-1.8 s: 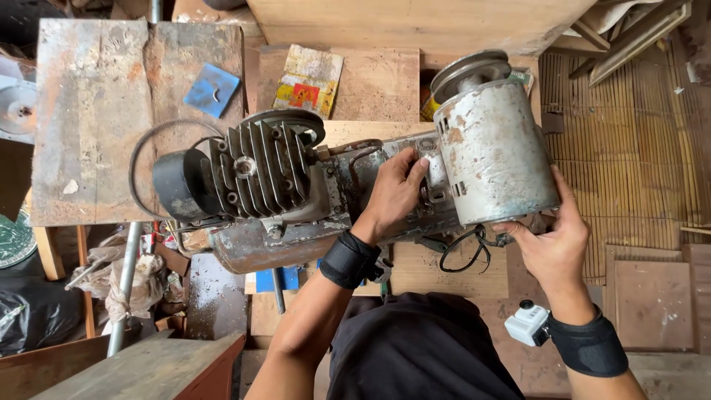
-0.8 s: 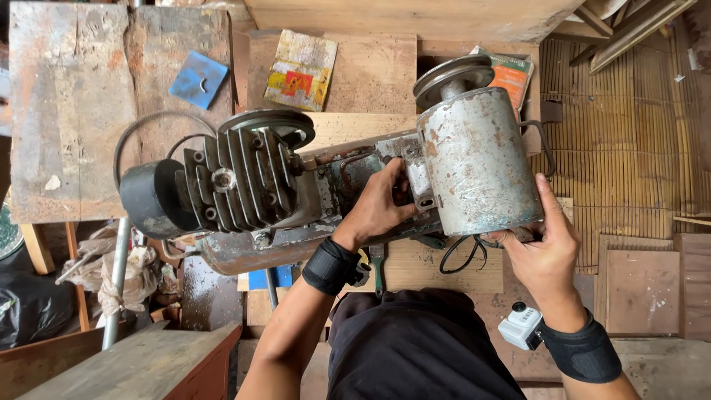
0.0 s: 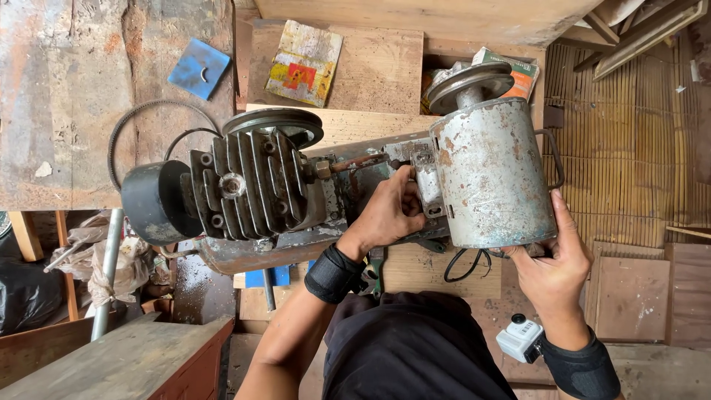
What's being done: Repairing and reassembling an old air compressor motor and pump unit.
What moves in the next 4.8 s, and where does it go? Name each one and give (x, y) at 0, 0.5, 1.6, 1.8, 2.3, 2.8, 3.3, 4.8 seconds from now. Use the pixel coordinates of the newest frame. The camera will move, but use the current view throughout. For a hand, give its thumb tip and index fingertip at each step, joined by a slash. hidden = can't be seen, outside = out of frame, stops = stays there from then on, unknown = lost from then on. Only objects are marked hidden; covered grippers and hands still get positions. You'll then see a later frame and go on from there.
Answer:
grey electric motor with pulley: (493, 171) (497, 172) (498, 188) (497, 190) (491, 167) (383, 136) stops
dark metal pliers: (538, 250) (535, 249) (529, 262) (527, 265) (550, 258) (530, 307) (502, 251) hidden
left hand: (422, 217)/(424, 184) (426, 215)/(421, 182) (429, 202)/(409, 196) (430, 200)/(409, 200) (437, 188)/(416, 175) (428, 215)/(415, 200) (435, 255)/(427, 244) (498, 182)/(483, 164)
right hand: (499, 236)/(552, 189) (502, 236)/(556, 189) (505, 247)/(557, 207) (505, 246)/(557, 208) (506, 244)/(565, 204) (507, 302)/(520, 286) (485, 254)/(481, 251) (479, 135)/(493, 142)

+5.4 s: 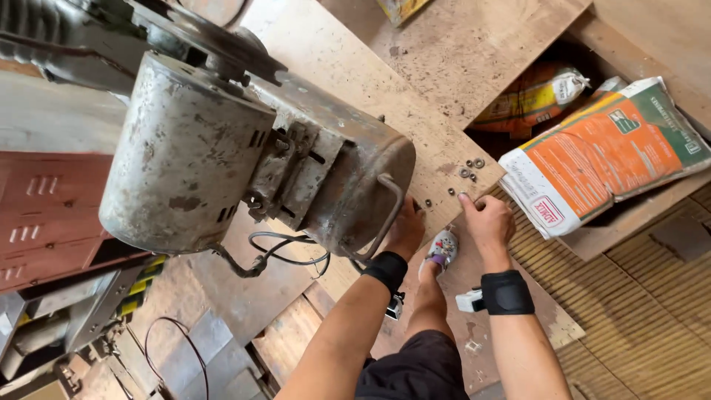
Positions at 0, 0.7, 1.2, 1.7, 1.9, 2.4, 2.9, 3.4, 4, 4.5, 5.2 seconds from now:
left hand: (423, 211)/(415, 203) (380, 321)/(377, 314) (264, 397)/(252, 396) outside outside outside outside outside (450, 241)/(448, 231) (465, 182)/(459, 176) (475, 241)/(467, 239)
right hand: (462, 198)/(473, 213) (345, 224)/(354, 217) (252, 207)/(264, 212) (258, 242)/(280, 226) (217, 379)/(220, 358) (223, 325)/(221, 322) (255, 261)/(270, 258) (378, 310)/(387, 305) (476, 199)/(482, 189) (476, 165)/(482, 153) (488, 182)/(493, 178)

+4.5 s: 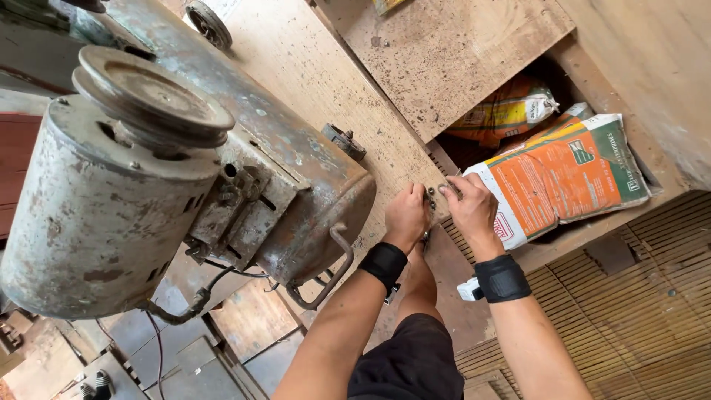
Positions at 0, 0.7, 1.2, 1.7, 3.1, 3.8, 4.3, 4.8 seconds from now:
small metal bolt: (453, 190) (449, 208) (343, 279) (259, 344) (211, 374) (171, 384) (55, 344) hidden
left hand: (426, 201)/(421, 193) (421, 275)/(415, 272) (260, 387)/(252, 378) outside (98, 252)/(109, 236) (78, 293)/(85, 271) (54, 307)/(66, 302) (55, 209)/(64, 198)
right hand: (440, 187)/(448, 177) (447, 212)/(452, 208) (343, 285)/(351, 276) (256, 350)/(262, 340) (207, 379)/(215, 375) (166, 388)/(177, 384) (58, 356)/(60, 349) (189, 359)/(201, 352)

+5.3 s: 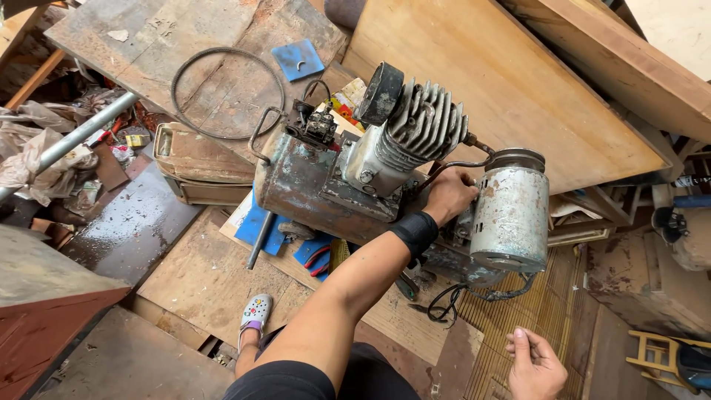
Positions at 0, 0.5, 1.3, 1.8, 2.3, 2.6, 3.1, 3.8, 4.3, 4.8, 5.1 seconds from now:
grey electric motor with pulley: (511, 214) (511, 214) (511, 214) (503, 215) (508, 206) (503, 200) (512, 211) (504, 215) (502, 217) (507, 220) (510, 221)
left hand: (476, 188)/(471, 187) (477, 191)/(475, 189) (448, 210)/(450, 210) (447, 206)/(448, 203) (450, 197)/(452, 190) (448, 194)/(451, 180) (440, 189)/(444, 187) (449, 185)/(453, 188) (451, 189)/(452, 198) (448, 202)/(460, 186) (448, 201)/(462, 186)
right hand: (519, 331)/(519, 329) (523, 342)/(525, 337) (557, 259)/(560, 212) (531, 158)/(526, 136) (526, 150)/(524, 140) (521, 147)/(518, 137) (528, 155)/(530, 154) (516, 159)/(523, 157) (514, 161)/(521, 159) (522, 161)/(531, 160) (524, 162)/(531, 160)

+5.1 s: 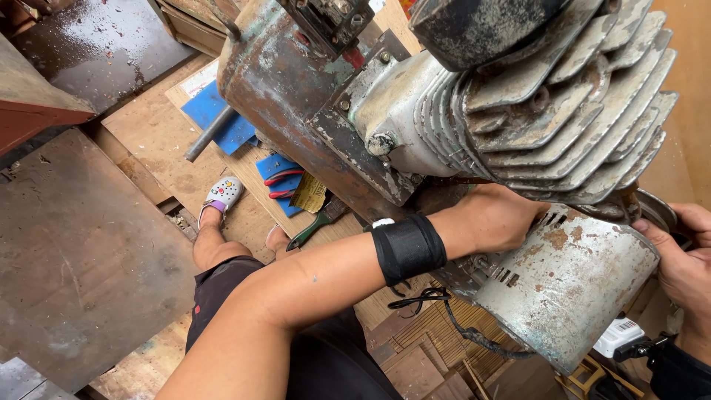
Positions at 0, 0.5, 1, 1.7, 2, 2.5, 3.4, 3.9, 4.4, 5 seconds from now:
grey electric motor with pulley: (569, 284) (560, 275) (580, 268) (533, 304) (524, 318) (522, 342) (507, 342) (513, 350) (519, 347) (540, 353)
left hand: (516, 221)/(543, 209) (513, 224)/(534, 216) (545, 213)/(542, 202) (509, 234)/(522, 244) (509, 249)/(521, 249) (500, 248)/(517, 244) (498, 250)/(513, 247) (514, 255)/(519, 259) (515, 254)/(515, 265) (548, 250)/(562, 253)
right hand: (637, 222)/(646, 224) (627, 228)/(633, 224) outside/(681, 245) (565, 384)/(580, 341) (534, 397)/(577, 346) outside/(545, 359) outside/(548, 330) outside/(552, 329) outside/(556, 334) outside/(571, 343)

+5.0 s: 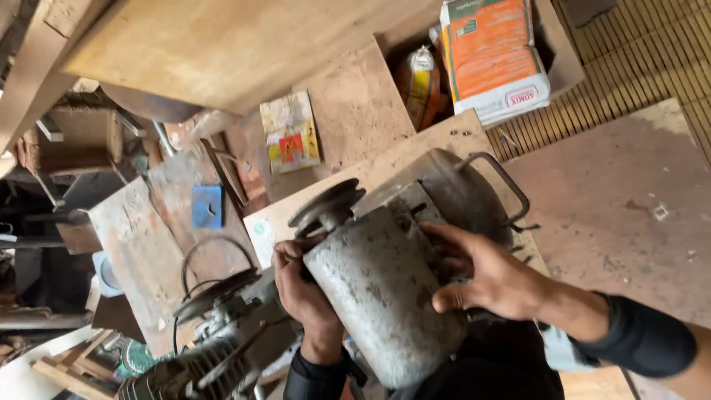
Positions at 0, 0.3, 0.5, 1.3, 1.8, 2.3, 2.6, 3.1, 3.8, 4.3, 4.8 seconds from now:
grey electric motor with pulley: (386, 293) (382, 280) (376, 269) (370, 214) (366, 223) (361, 227) (363, 225) (376, 226) (376, 213) stops
left hand: (290, 255)/(293, 244) (284, 243)/(297, 240) (301, 233)/(312, 231) (320, 217)/(319, 201) (319, 214)/(323, 204) (330, 192)/(333, 192) (312, 208)/(313, 201) (353, 274)/(348, 251) (356, 290)/(349, 266) (428, 312)/(414, 290) (463, 357)/(451, 336)
right hand: (444, 294)/(418, 218) (437, 313)/(423, 220) (440, 330)/(419, 236) (451, 240)/(425, 173) (443, 246)/(420, 183) (442, 250)/(422, 187) (443, 247)/(428, 187) (454, 259)/(456, 201) (473, 275)/(481, 239) (612, 287)/(607, 276) (608, 302)/(600, 284)

